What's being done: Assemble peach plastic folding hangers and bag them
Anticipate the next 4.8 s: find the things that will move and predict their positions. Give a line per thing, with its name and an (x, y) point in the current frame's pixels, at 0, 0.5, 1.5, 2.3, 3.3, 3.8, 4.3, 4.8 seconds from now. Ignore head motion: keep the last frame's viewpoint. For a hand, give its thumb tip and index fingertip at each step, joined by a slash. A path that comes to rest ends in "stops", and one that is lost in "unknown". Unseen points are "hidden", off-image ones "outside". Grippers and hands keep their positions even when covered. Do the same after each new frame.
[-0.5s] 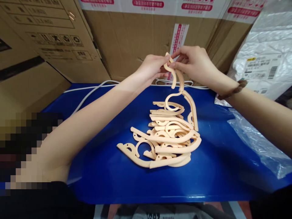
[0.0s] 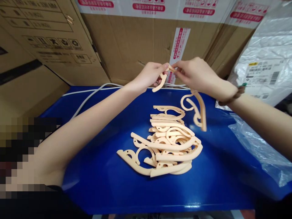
peach folding hanger: (188, 94) (212, 76) (171, 84) (174, 83) (170, 73) (172, 81) hidden hidden
curved peach hanger arm: hidden hidden hidden hidden hidden hidden (200, 81) (196, 95)
left hand: (168, 64)/(167, 75) (153, 85)/(150, 87) (177, 92)/(182, 85) (170, 72)/(168, 82) (175, 69)/(176, 75) (175, 75)/(174, 82) (158, 91)/(154, 93) (150, 94)/(150, 91)
right hand: (174, 74)/(171, 73) (196, 43)/(189, 47) (183, 81)/(180, 77) (176, 81)/(176, 82) (191, 71)/(189, 70) (183, 82)/(176, 81) (202, 78)/(203, 74) (203, 104)/(195, 91)

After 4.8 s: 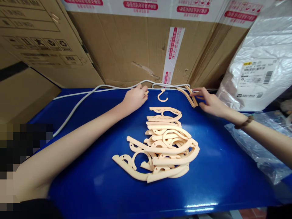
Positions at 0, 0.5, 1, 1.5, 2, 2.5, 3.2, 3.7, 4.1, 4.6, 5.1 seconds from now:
peach folding hanger: (167, 113) (167, 113) (170, 110) (186, 86) (214, 85) (205, 87) (170, 76) (160, 78) (155, 85) (169, 91) (171, 77)
curved peach hanger arm: hidden hidden hidden hidden hidden hidden hidden hidden (193, 89) (191, 100) (191, 100)
left hand: (146, 95)/(146, 92) (158, 111)/(156, 106) (161, 107)/(159, 106) (163, 62)/(166, 74) (154, 88)/(149, 93) (147, 102)/(140, 99) (162, 70)/(164, 82) (165, 82)/(171, 83) (165, 80)/(164, 86) (167, 78)/(168, 83) (165, 76)/(163, 81)
right hand: (199, 104)/(191, 91) (183, 102)/(187, 98) (168, 102)/(169, 101) (177, 66)/(176, 64) (188, 64)/(180, 71) (203, 46)/(195, 46) (196, 54)/(210, 47) (176, 74)/(172, 70) (187, 85)/(191, 89) (173, 81)/(176, 94) (179, 77)/(179, 82)

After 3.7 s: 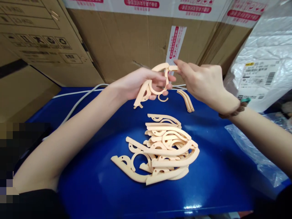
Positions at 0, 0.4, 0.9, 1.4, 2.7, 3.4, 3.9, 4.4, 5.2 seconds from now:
peach folding hanger: (161, 78) (156, 85) (170, 91) (172, 77) hidden hidden hidden hidden hidden
peach folding hanger: (165, 119) (165, 119) (165, 119) (165, 119) (165, 119) (165, 119) (172, 111) (185, 98) (180, 80)
curved peach hanger arm: hidden (194, 89) (192, 100) stops
curved peach hanger arm: hidden hidden hidden hidden (191, 83) (195, 100) stops
left hand: (166, 82)/(172, 83) (166, 80)/(164, 86) (168, 78)/(168, 83) (166, 76)/(164, 81) (156, 75)/(157, 83) (157, 112)/(157, 107) (166, 101)/(165, 99) (166, 82)/(163, 88) (171, 76)/(178, 88)
right hand: (177, 74)/(173, 70) (188, 85)/(192, 90) (174, 81)/(176, 94) (180, 77)/(180, 82) (185, 76)/(183, 83) (199, 103)/(194, 103) (168, 103)/(167, 104) (179, 86)/(177, 88) (200, 57)/(206, 58)

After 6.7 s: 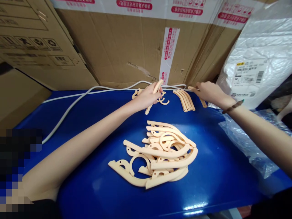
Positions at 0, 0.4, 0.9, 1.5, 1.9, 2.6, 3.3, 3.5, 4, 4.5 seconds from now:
peach folding hanger: (156, 94) (157, 97) (157, 97) (158, 92) (167, 78) (198, 81) (167, 79) (164, 82) hidden hidden
curved peach hanger arm: (199, 96) (190, 97) (186, 100) (187, 101) stops
curved peach hanger arm: hidden hidden hidden hidden hidden hidden hidden hidden (192, 77) (194, 100)
left hand: (159, 97)/(161, 91) (162, 99)/(165, 95) (163, 99)/(164, 96) (161, 84)/(160, 88) (162, 75)/(162, 81) (161, 89)/(161, 94) (166, 76)/(169, 84) (165, 74)/(167, 85) (149, 87)/(150, 92) (152, 102)/(140, 89)
right hand: (190, 88)/(194, 91) (180, 94)/(186, 90) (172, 99)/(181, 94) (162, 88)/(163, 98) (173, 76)/(171, 82) (184, 76)/(181, 83) (186, 75)/(185, 73) (179, 79)/(177, 80) (190, 77)/(188, 81) (196, 104)/(192, 102)

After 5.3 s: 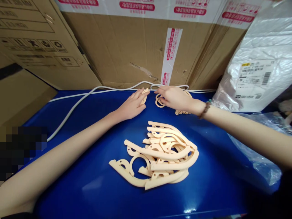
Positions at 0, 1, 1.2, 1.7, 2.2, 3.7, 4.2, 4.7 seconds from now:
peach folding hanger: (171, 137) (171, 137) (171, 137) (171, 137) (171, 137) (173, 133) (190, 99) (217, 95)
left hand: (144, 104)/(149, 91) (133, 107)/(141, 94) (137, 107)/(143, 92) (145, 101)/(146, 87) (144, 102)/(143, 90) (160, 100)/(161, 100) (167, 70)/(168, 79) (148, 81)/(143, 90)
right hand: (160, 97)/(156, 95) (150, 91)/(146, 92) (149, 93)/(142, 93) (150, 93)/(139, 84) (148, 94)/(139, 87) (165, 126)/(166, 127) (184, 72)/(182, 74) (188, 75)/(185, 84)

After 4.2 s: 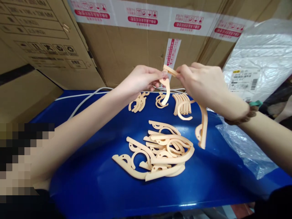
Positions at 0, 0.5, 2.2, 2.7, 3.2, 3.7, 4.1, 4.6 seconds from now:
peach folding hanger: (187, 100) (212, 98) (173, 104) (179, 112) (177, 111) (173, 101) stops
curved peach hanger arm: hidden hidden hidden (199, 105) (194, 103) (188, 109) (189, 99) (188, 103)
left hand: (167, 75)/(167, 82) (150, 83)/(145, 92) (170, 109)/(179, 108) (175, 112)/(182, 112) (172, 110)/(182, 109) (172, 106)/(181, 105) stops
right hand: (182, 77)/(180, 78) (185, 79)/(183, 88) unknown

